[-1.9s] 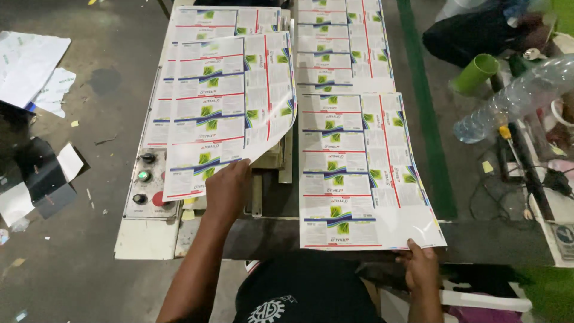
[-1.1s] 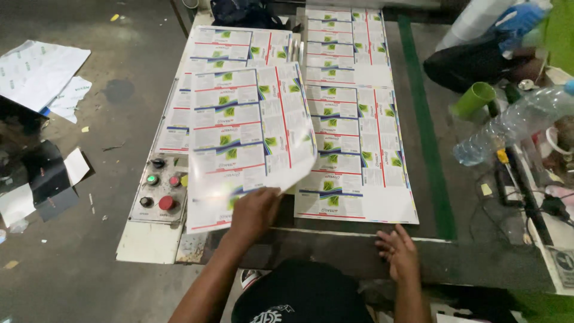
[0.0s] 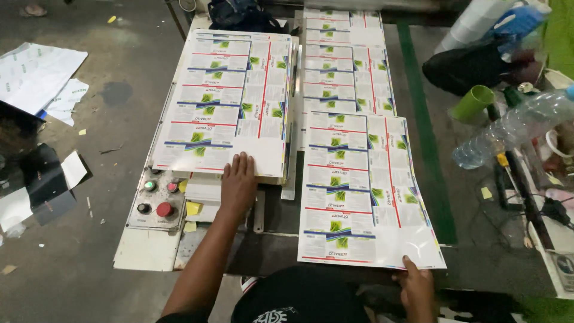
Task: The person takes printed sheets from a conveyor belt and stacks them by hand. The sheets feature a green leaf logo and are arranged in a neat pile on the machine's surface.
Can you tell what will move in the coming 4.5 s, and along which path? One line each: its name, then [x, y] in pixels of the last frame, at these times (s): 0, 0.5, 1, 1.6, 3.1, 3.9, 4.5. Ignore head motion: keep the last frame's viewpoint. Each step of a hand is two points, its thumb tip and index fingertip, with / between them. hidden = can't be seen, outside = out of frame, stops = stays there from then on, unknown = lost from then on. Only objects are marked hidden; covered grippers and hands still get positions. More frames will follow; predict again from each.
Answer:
printed sheet with green leaf logos: [363, 187] [359, 187] [355, 174] [351, 65] stops
printed sheet with green leaf logos: [230, 103] [257, 119] [255, 127] [280, 161] [372, 186] [336, 46] [336, 46]
printed sheet with green leaf logos: hidden hidden hidden [223, 89] [243, 129] [241, 139] [246, 159]
left hand: [256, 180]/[248, 158] [254, 177]/[253, 171] [256, 184]/[255, 180] [318, 237]/[315, 229] [253, 188]/[252, 185] [252, 202]/[252, 193] [299, 250]/[300, 233]
right hand: [405, 258]/[407, 251] [401, 265]/[405, 257] [391, 244]/[394, 238] [340, 246]/[332, 237] [407, 270]/[406, 264] [389, 225]/[388, 217] [311, 240]/[304, 234]

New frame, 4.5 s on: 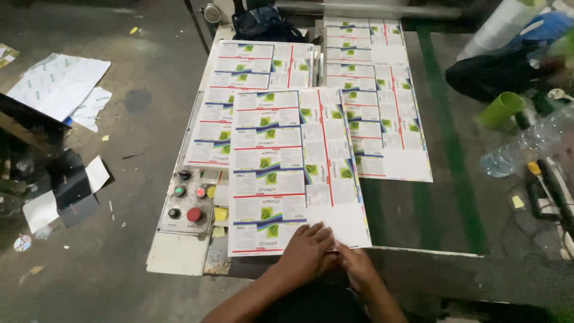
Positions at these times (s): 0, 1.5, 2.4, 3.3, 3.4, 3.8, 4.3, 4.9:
printed sheet with green leaf logos: [294, 166] [391, 176] [447, 75] stops
printed sheet with green leaf logos: [251, 83] [270, 114] [320, 168] [427, 198] [425, 195] [406, 177] [425, 105] [425, 105]
printed sheet with green leaf logos: hidden hidden [251, 88] [265, 104] [260, 102] [259, 106] [280, 134] [344, 181]
left hand: [330, 256]/[330, 239] [276, 176]/[276, 172] [343, 257]/[342, 240] [271, 169]/[271, 170] [269, 166]/[267, 170] [268, 168]/[267, 170] [299, 200]/[298, 200] [306, 193]/[304, 184]
right hand: [338, 245]/[330, 239] [423, 249]/[423, 242] [352, 236]/[347, 234] [446, 274]/[444, 267] [441, 272]/[439, 264] [416, 242]/[413, 238] [399, 244]/[392, 236] [401, 250]/[396, 242]

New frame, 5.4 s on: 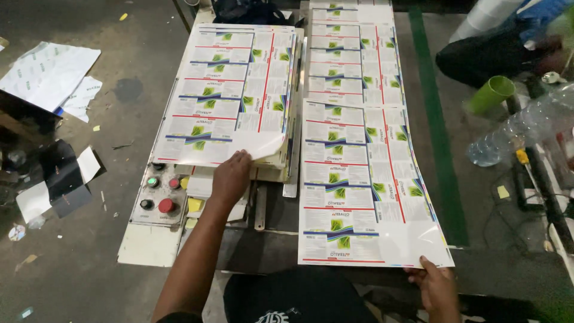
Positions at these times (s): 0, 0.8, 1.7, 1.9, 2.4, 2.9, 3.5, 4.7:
printed sheet with green leaf logos: [368, 181] [362, 160] [342, 51] [342, 51] [342, 51] [342, 51] [342, 51] hidden
printed sheet with green leaf logos: [229, 94] [232, 95] [276, 156] [286, 158] [352, 159] [361, 167] [343, 53] [343, 53]
printed sheet with green leaf logos: hidden hidden [221, 80] [221, 80] [221, 80] [232, 92] [229, 100] [367, 172]
left hand: [251, 165]/[247, 156] [248, 160]/[245, 164] [325, 249]/[321, 237] [317, 234]/[316, 217] [264, 160]/[256, 139] [252, 174]/[245, 151] [243, 158]/[240, 155] [248, 166]/[242, 146]
right hand: [422, 257]/[422, 249] [407, 227]/[407, 221] [337, 236]/[331, 232] [351, 229]/[347, 223] [419, 239]/[417, 231] [418, 256]/[419, 248] [408, 215]/[407, 213] [431, 253]/[428, 246]

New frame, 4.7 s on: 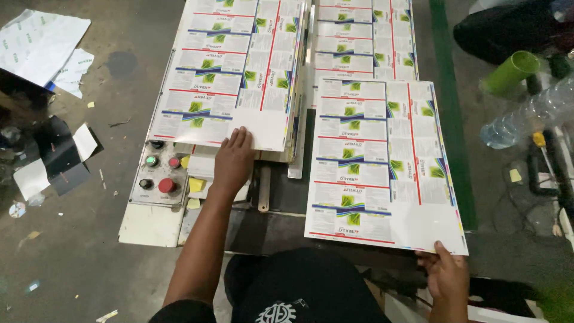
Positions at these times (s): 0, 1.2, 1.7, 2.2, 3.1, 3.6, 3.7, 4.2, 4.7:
printed sheet with green leaf logos: [381, 163] [370, 104] [370, 104] [370, 104] [370, 104] [370, 104] hidden hidden hidden
printed sheet with green leaf logos: [231, 67] [237, 87] [292, 140] [357, 148] [376, 152] [372, 100] stops
printed sheet with green leaf logos: hidden hidden [227, 86] [227, 86] [235, 74] [245, 82] [262, 103] [290, 151] [370, 163]
left hand: [252, 152]/[245, 132] [254, 157]/[253, 151] [328, 240]/[330, 222] [267, 167]/[247, 134] [253, 141]/[250, 139] [262, 157]/[261, 150] [287, 191]/[287, 182] [308, 211]/[305, 192] [249, 157]/[244, 138]
right hand: [437, 243]/[434, 236] [417, 215]/[423, 206] [339, 229]/[335, 233] [413, 232]/[416, 220] [409, 233]/[408, 226] [405, 210]/[402, 203] [381, 215]/[378, 205] [355, 220]/[349, 218] [422, 236]/[422, 230]

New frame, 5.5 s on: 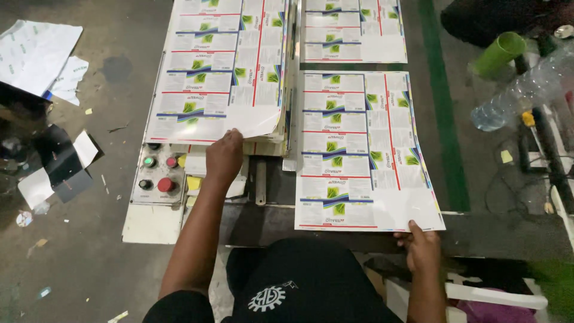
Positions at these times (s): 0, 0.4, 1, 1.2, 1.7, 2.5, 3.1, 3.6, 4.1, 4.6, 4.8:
printed sheet with green leaf logos: [362, 148] [358, 120] [366, 72] [366, 72] [366, 72] [366, 72] [366, 72] [366, 72] hidden hidden hidden
printed sheet with green leaf logos: [222, 65] [216, 76] [276, 134] [292, 147] [376, 160] [365, 149] [356, 19] stops
printed sheet with green leaf logos: hidden hidden [189, 52] [189, 52] [189, 52] [224, 63] [209, 87] [260, 143] [368, 153] [371, 153] [365, 143]
printed sheet with green leaf logos: hidden hidden hidden hidden hidden hidden hidden [208, 60] [208, 60] [221, 63] [219, 63]
left hand: [236, 140]/[236, 135] [236, 144]/[235, 147] [327, 216]/[325, 200] [298, 188]/[297, 171] [252, 148]/[247, 128] [244, 136]/[243, 140] [252, 152]/[252, 152] [321, 217]/[321, 196] [260, 144]/[248, 122] [251, 132]/[244, 138] [246, 140]/[246, 143]
right hand: [411, 222]/[410, 216] [401, 186]/[398, 185] [336, 203]/[331, 197] [357, 206]/[353, 204] [426, 221]/[428, 211] [404, 226]/[402, 219] [395, 197]/[395, 188] [341, 202]/[338, 195] [424, 221]/[422, 215] [414, 226]/[414, 220] [408, 216]/[408, 209]

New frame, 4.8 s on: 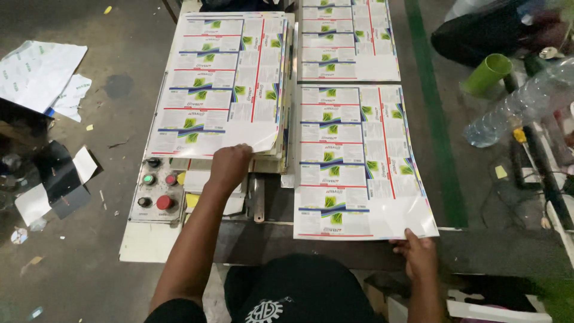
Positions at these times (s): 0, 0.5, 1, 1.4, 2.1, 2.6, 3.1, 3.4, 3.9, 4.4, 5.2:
printed sheet with green leaf logos: [359, 159] [339, 51] [339, 51] [339, 51] [339, 51] [339, 51] [339, 51] [339, 51] hidden hidden hidden
printed sheet with green leaf logos: [221, 83] [213, 110] [292, 156] [355, 164] [362, 168] [353, 146] [320, 45] stops
printed sheet with green leaf logos: hidden hidden [210, 83] [210, 83] [219, 87] [221, 91] [263, 148] [275, 150] [348, 157] [373, 174] [353, 132]
printed sheet with green leaf logos: hidden hidden hidden hidden hidden hidden [210, 77] [210, 77] [210, 77] [216, 87] [219, 118]
left hand: [245, 155]/[245, 158] [272, 175]/[273, 165] [297, 189]/[294, 172] [258, 164]/[246, 143] [248, 157]/[247, 155] [249, 155]/[247, 158] [322, 216]/[317, 213] [335, 235]/[328, 216] [264, 158]/[250, 135] [244, 149]/[243, 151] [254, 174]/[253, 169]
right hand: [407, 231]/[406, 224] [407, 221]/[410, 213] [362, 211]/[356, 210] [410, 231]/[408, 226] [419, 247]/[418, 239] [404, 214]/[402, 211] [354, 229]/[349, 220] [345, 222]/[341, 216] [414, 230]/[410, 226] [427, 253]/[422, 249] [394, 201]/[390, 194]

